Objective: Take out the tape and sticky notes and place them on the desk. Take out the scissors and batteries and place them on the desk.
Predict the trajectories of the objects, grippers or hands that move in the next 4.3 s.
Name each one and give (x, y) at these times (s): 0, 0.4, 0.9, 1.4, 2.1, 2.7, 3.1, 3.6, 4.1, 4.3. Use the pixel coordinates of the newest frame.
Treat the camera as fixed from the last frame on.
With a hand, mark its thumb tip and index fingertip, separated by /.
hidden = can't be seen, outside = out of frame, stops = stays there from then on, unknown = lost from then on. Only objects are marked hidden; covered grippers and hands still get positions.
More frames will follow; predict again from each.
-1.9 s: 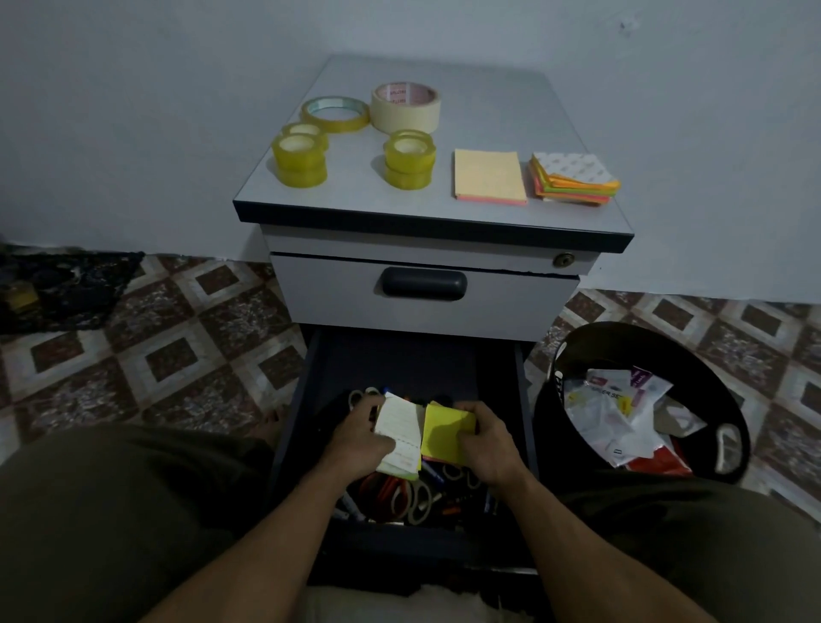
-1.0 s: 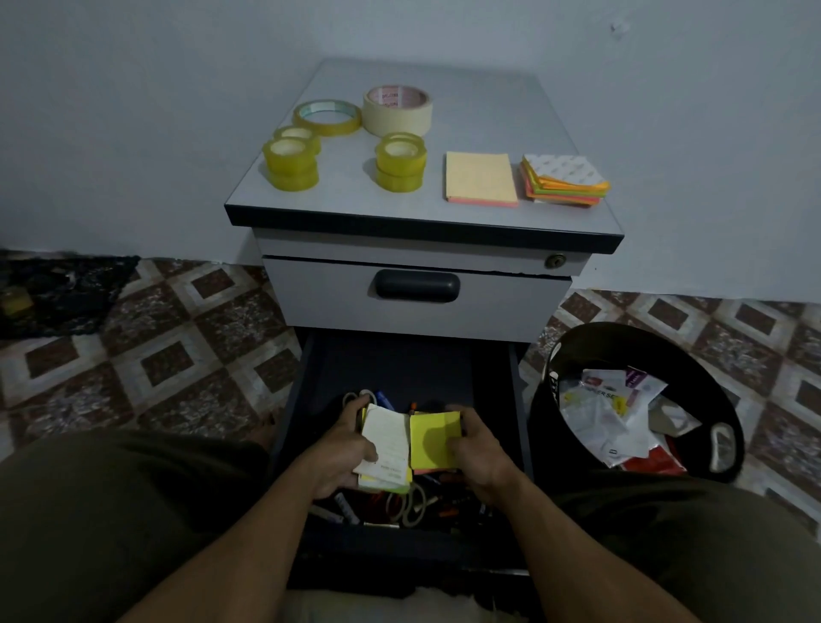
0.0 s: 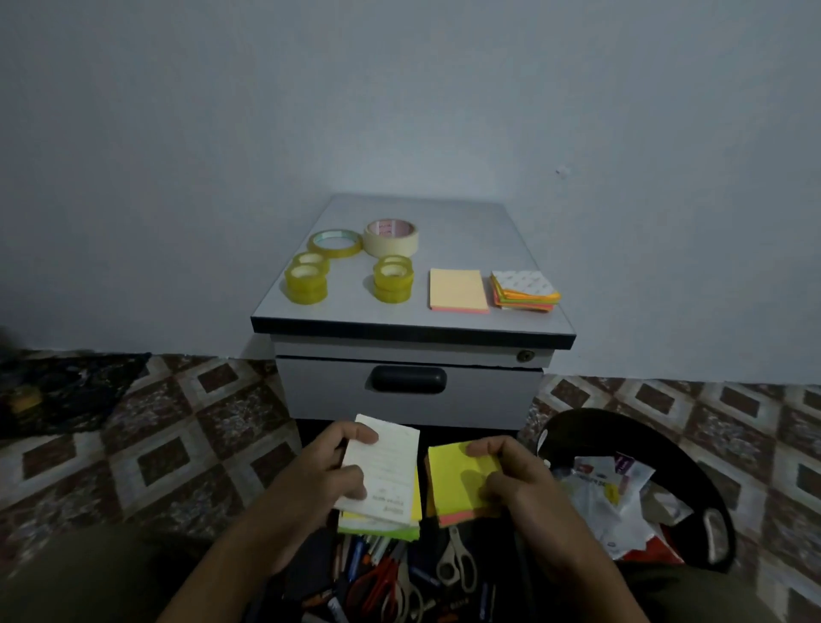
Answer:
white-topped sticky note stack: (382, 475) (422, 322) (461, 279) stops
yellow-topped sticky note stack: (463, 480) (535, 334) (527, 273) stops
small white-handled scissors: (357, 497) (357, 497) (357, 497) (357, 497) (357, 497) (357, 497) (355, 503) (348, 513) (353, 545) (347, 550)
cream-handled scissors: (455, 555) (455, 555) (455, 555) (455, 555) (455, 555) (451, 532) (449, 537) (445, 530) stops
left hand: (365, 490)/(380, 445) (414, 327)/(421, 293) (450, 268)/(459, 263) (454, 266)/(451, 267) (370, 424)/(377, 419) (355, 556)/(363, 496) (355, 546)/(365, 502) (337, 543)/(365, 486) (354, 555)/(350, 509) (335, 550)/(343, 531)
right hand: (485, 486)/(467, 463) (566, 340)/(544, 319) (545, 256)/(535, 263) (536, 266)/(529, 255) (486, 413)/(482, 409) (454, 554)/(456, 517) (450, 556)/(456, 523) (444, 552)/(452, 519) stops

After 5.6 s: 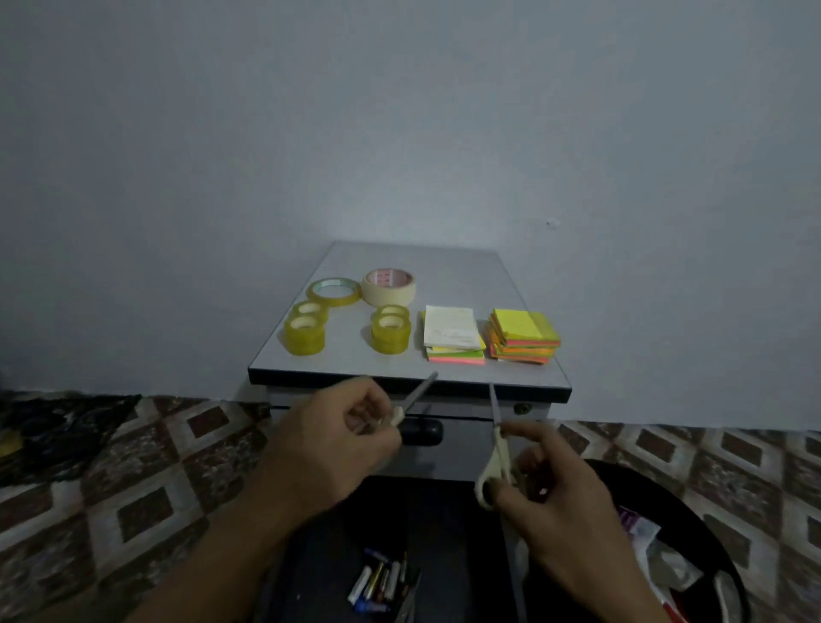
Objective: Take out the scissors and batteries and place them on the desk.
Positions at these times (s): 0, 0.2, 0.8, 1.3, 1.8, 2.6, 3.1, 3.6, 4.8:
small white-handled scissors: (398, 412) (418, 306) (445, 283) (447, 297) stops
cream-handled scissors: (499, 452) (526, 340) (505, 290) (491, 299) stops
red-handled scissors: hidden hidden hidden hidden hidden outside outside (387, 605) (452, 258)
cream-handled scissors: outside outside outside outside outside outside outside outside (527, 261)
left hand: (398, 428)/(387, 422) (410, 323)/(402, 323) (457, 273)/(450, 273) (460, 260)/(445, 260) (413, 303)/(413, 303) outside outside outside/(390, 607) (453, 267)/(447, 257)
right hand: (490, 491)/(493, 438) (514, 372)/(521, 327) (497, 298)/(509, 299) (501, 276)/(508, 281) (506, 312)/(495, 309) outside outside (454, 618)/(441, 602) (550, 267)/(538, 259)

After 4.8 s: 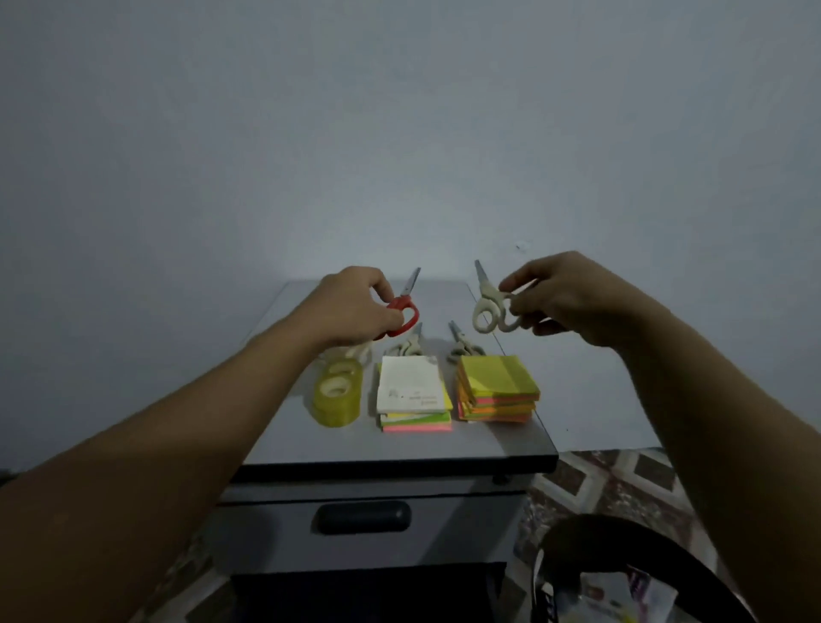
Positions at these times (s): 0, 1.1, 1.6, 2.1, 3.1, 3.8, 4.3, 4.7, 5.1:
red-handled scissors: (403, 304) (413, 337) stops
cream-handled scissors: (491, 302) (458, 341) stops
left hand: (404, 316)/(397, 303) (412, 316)/(401, 313) (370, 280)/(363, 278) (320, 464)/(319, 468) outside outside outside outside outside
right hand: (518, 308)/(504, 299) (487, 322)/(474, 324) (502, 287)/(482, 282) (445, 467)/(426, 461) outside outside outside outside outside

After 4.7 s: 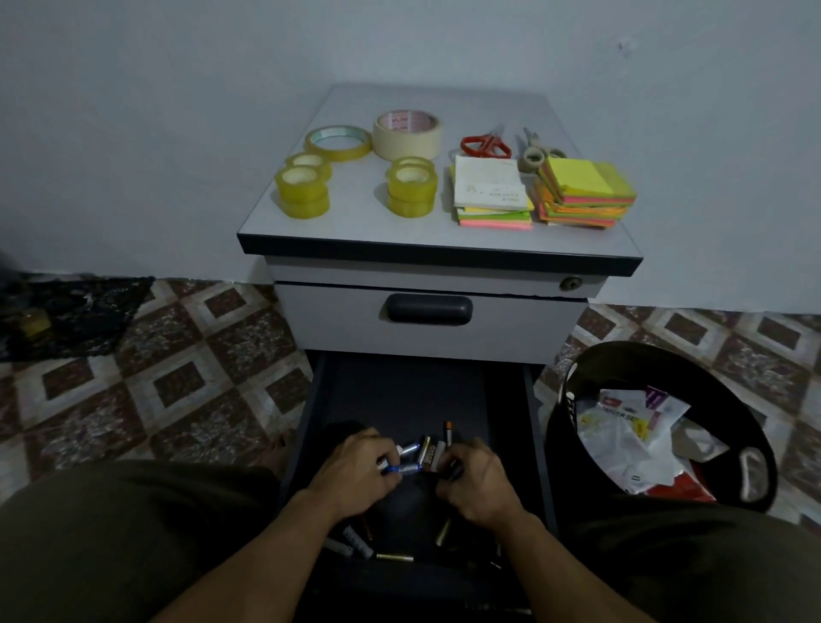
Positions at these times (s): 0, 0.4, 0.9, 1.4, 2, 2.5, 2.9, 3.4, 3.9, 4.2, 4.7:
bunch of blue and white batteries: (403, 452) (409, 438) (334, 169) (345, 172) (353, 174) stops
dark blue and black batteries: (452, 469) (474, 430) (451, 194) (383, 138) (367, 162) (360, 162) stops
bunch of blue and gold batteries: (410, 465) (410, 465) (410, 465) (410, 465) (410, 465) (410, 465) (410, 465) (410, 465) (434, 446) (434, 445) (424, 447)
silver and orange batteries: (436, 455) (436, 455) (436, 455) (436, 455) (436, 455) (436, 455) (436, 455) (436, 455) (463, 426) stops
left hand: (399, 474)/(395, 470) (405, 444)/(399, 441) (336, 196)/(318, 192) (363, 163)/(346, 150) (354, 166)/(342, 158) (303, 131)/(310, 129) (388, 340)/(387, 336) (413, 490)/(414, 433) (431, 477)/(430, 420) (432, 481)/(447, 428) (425, 477)/(436, 439)
right hand: (439, 485)/(438, 470) (458, 450)/(456, 433) (433, 216)/(433, 196) (379, 146)/(377, 135) (376, 153)/(369, 147) (448, 143)/(436, 145) (477, 368)/(466, 360) (447, 478)/(458, 417) (440, 471)/(452, 409) (440, 466)/(453, 422) (444, 471)/(456, 429)

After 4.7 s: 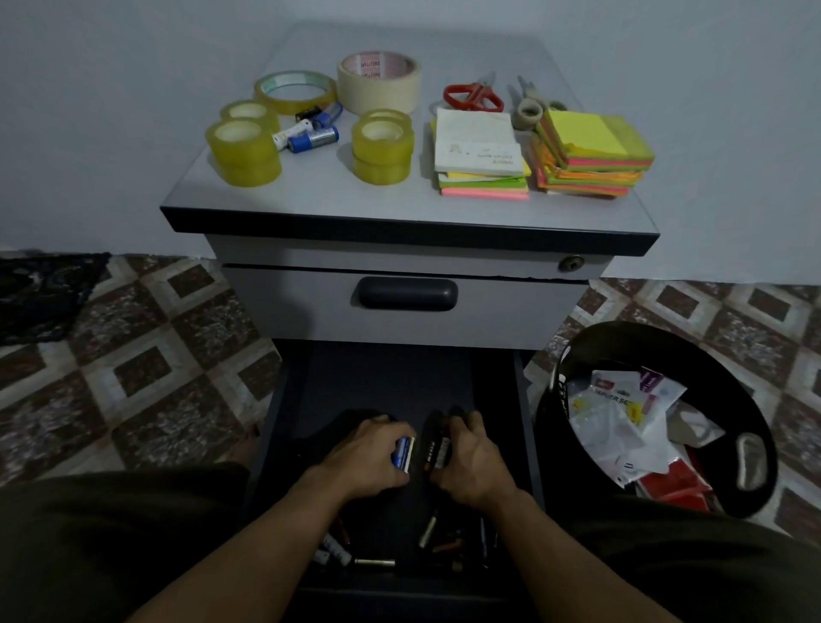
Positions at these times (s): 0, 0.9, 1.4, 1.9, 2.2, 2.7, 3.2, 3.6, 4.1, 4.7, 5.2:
bunch of blue and gold batteries: (403, 453) (387, 462) (385, 468) (384, 425) (346, 374) (264, 59) (307, 93) (316, 119) (305, 120) stops
silver and orange batteries: (441, 452) (448, 468) (451, 470) (446, 434) (434, 383) (390, 49) (347, 89) (338, 114) (347, 119) stops
dark blue battery: (484, 534) (484, 534) (484, 534) (484, 534) (484, 534) (484, 534) (484, 534) (484, 534) (484, 534) (484, 534) (461, 527)
left hand: (407, 474)/(419, 432) (387, 487)/(396, 448) (385, 502)/(398, 460) (391, 463)/(398, 410) (349, 425)/(357, 358) (276, 119)/(276, 51) (304, 130)/(310, 95) (294, 117)/(302, 81) (226, 19)/(250, 18) (357, 409)/(358, 394) (329, 534)/(343, 523)
right hand: (427, 467)/(440, 421) (430, 472)/(440, 444) (440, 475)/(443, 446) (430, 445)/(432, 405) (419, 405)/(417, 344) (370, 96)/(364, 40) (335, 117)/(331, 81) (338, 100)/(334, 80) (418, 19)/(402, 15) (456, 418)/(450, 401) (438, 526)/(462, 471)

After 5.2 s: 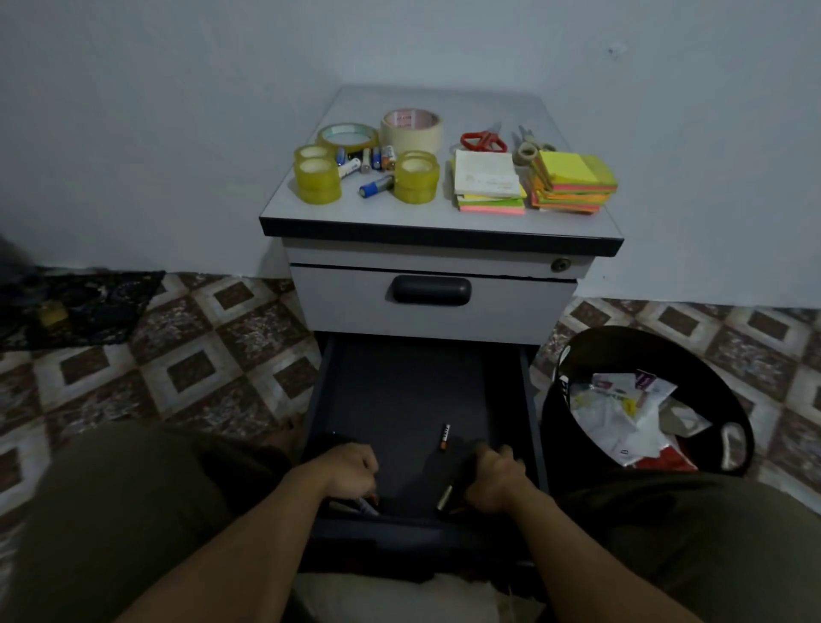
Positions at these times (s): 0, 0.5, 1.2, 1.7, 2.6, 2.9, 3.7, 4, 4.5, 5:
white and copper batteries: (364, 505) (390, 499) (400, 490) (403, 476) (415, 482) (412, 480) (416, 432) (412, 375) (348, 159) (360, 111)
dark blue battery: (473, 492) (453, 484) (449, 472) (452, 469) (452, 458) (451, 455) (453, 433) (457, 377) (443, 169) (384, 109)
left hand: (362, 489)/(374, 482) (386, 490)/(395, 456) (397, 491)/(406, 435) (413, 490)/(406, 440) (415, 485)/(422, 476) (411, 481)/(413, 475) (408, 433)/(408, 436) (403, 379)/(404, 379) (344, 187)/(335, 189) (358, 122)/(339, 128)
right hand: (454, 490)/(474, 449) (440, 497)/(452, 464) (442, 489)/(447, 451) (441, 480)/(447, 446) (449, 469)/(448, 458) (449, 465)/(452, 452) (450, 437)/(450, 436) (455, 387)/(456, 384) (442, 185)/(447, 179) (383, 126)/(386, 116)

